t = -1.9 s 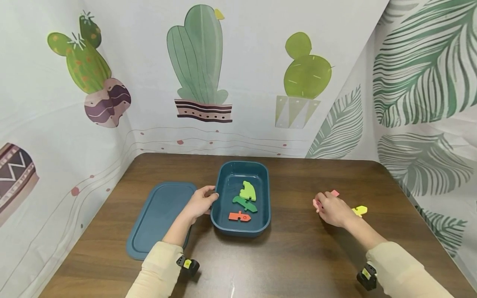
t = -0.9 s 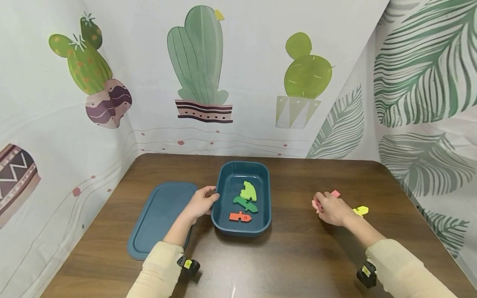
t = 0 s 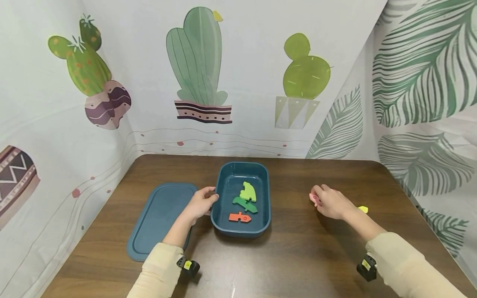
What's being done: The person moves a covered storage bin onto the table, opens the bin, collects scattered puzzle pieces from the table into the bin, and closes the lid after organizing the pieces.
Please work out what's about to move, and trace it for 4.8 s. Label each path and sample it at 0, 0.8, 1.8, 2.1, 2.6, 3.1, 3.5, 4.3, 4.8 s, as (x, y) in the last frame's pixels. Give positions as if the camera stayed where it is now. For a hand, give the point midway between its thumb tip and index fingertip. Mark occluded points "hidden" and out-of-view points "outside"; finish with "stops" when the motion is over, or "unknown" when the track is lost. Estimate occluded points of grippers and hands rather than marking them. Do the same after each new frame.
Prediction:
light pink puzzle piece: (313, 198) (309, 191) (300, 185) (296, 184) (289, 182) (284, 181) (279, 182) (269, 182) (261, 186)
right hand: (318, 201) (315, 193) (305, 187) (301, 185) (293, 183) (289, 183) (284, 183) (272, 185) (265, 189)

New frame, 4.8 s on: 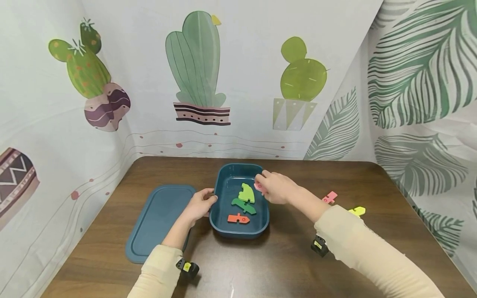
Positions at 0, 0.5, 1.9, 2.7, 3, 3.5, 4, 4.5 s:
light pink puzzle piece: (259, 187) (252, 191) (239, 201) (235, 205) (234, 206) (234, 225) stops
right hand: (263, 190) (256, 195) (243, 204) (238, 209) (237, 210) (235, 208) (237, 207) (245, 206)

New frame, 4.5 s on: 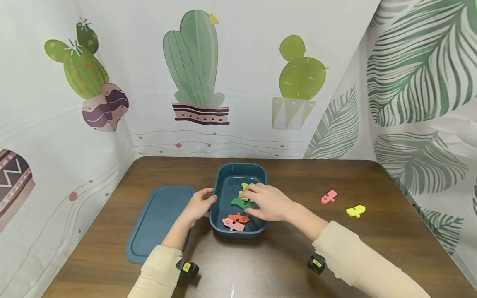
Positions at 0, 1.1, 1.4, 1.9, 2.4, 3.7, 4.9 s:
right hand: (244, 205) (277, 198) (287, 196) (302, 195) (314, 195) (325, 201) (327, 202)

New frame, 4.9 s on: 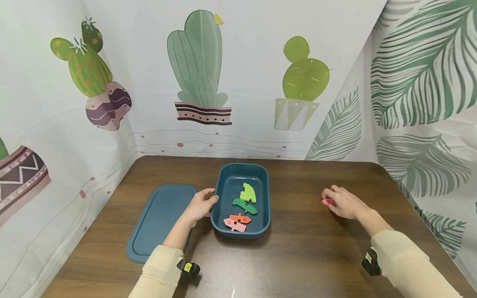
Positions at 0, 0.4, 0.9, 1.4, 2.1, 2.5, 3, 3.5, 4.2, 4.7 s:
coral pink puzzle piece: (328, 200) (327, 201) (326, 200) (327, 200) (324, 198) (318, 196) (311, 192) (302, 189) (289, 183) (278, 185)
right hand: (328, 203) (330, 203) (330, 203) (331, 204) (325, 199) (322, 198) (315, 195) (305, 191) (291, 185) (280, 188)

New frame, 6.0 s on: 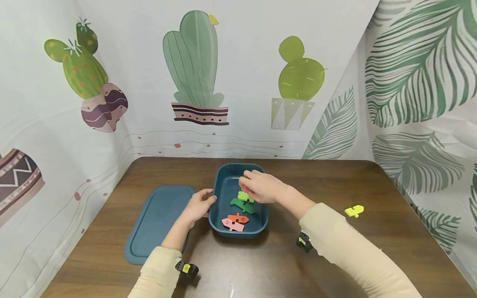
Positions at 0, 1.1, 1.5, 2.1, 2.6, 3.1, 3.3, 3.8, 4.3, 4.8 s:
coral pink puzzle piece: (247, 189) (235, 196) (232, 199) (232, 202) (237, 208) stops
right hand: (247, 192) (236, 200) (233, 202) (233, 204) (230, 204) (236, 202) (241, 199) (251, 196) (266, 190) (281, 191)

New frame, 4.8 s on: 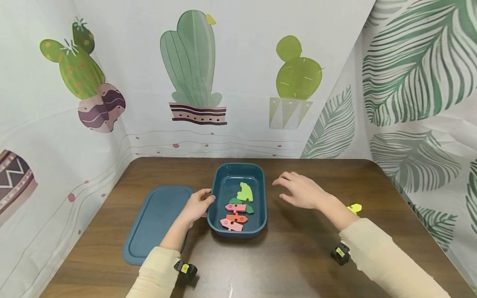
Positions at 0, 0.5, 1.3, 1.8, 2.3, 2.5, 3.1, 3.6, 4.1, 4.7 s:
right hand: (279, 191) (295, 192) (319, 202) (335, 206) (346, 209) (348, 209) (350, 212) (350, 212) (350, 212) (348, 209)

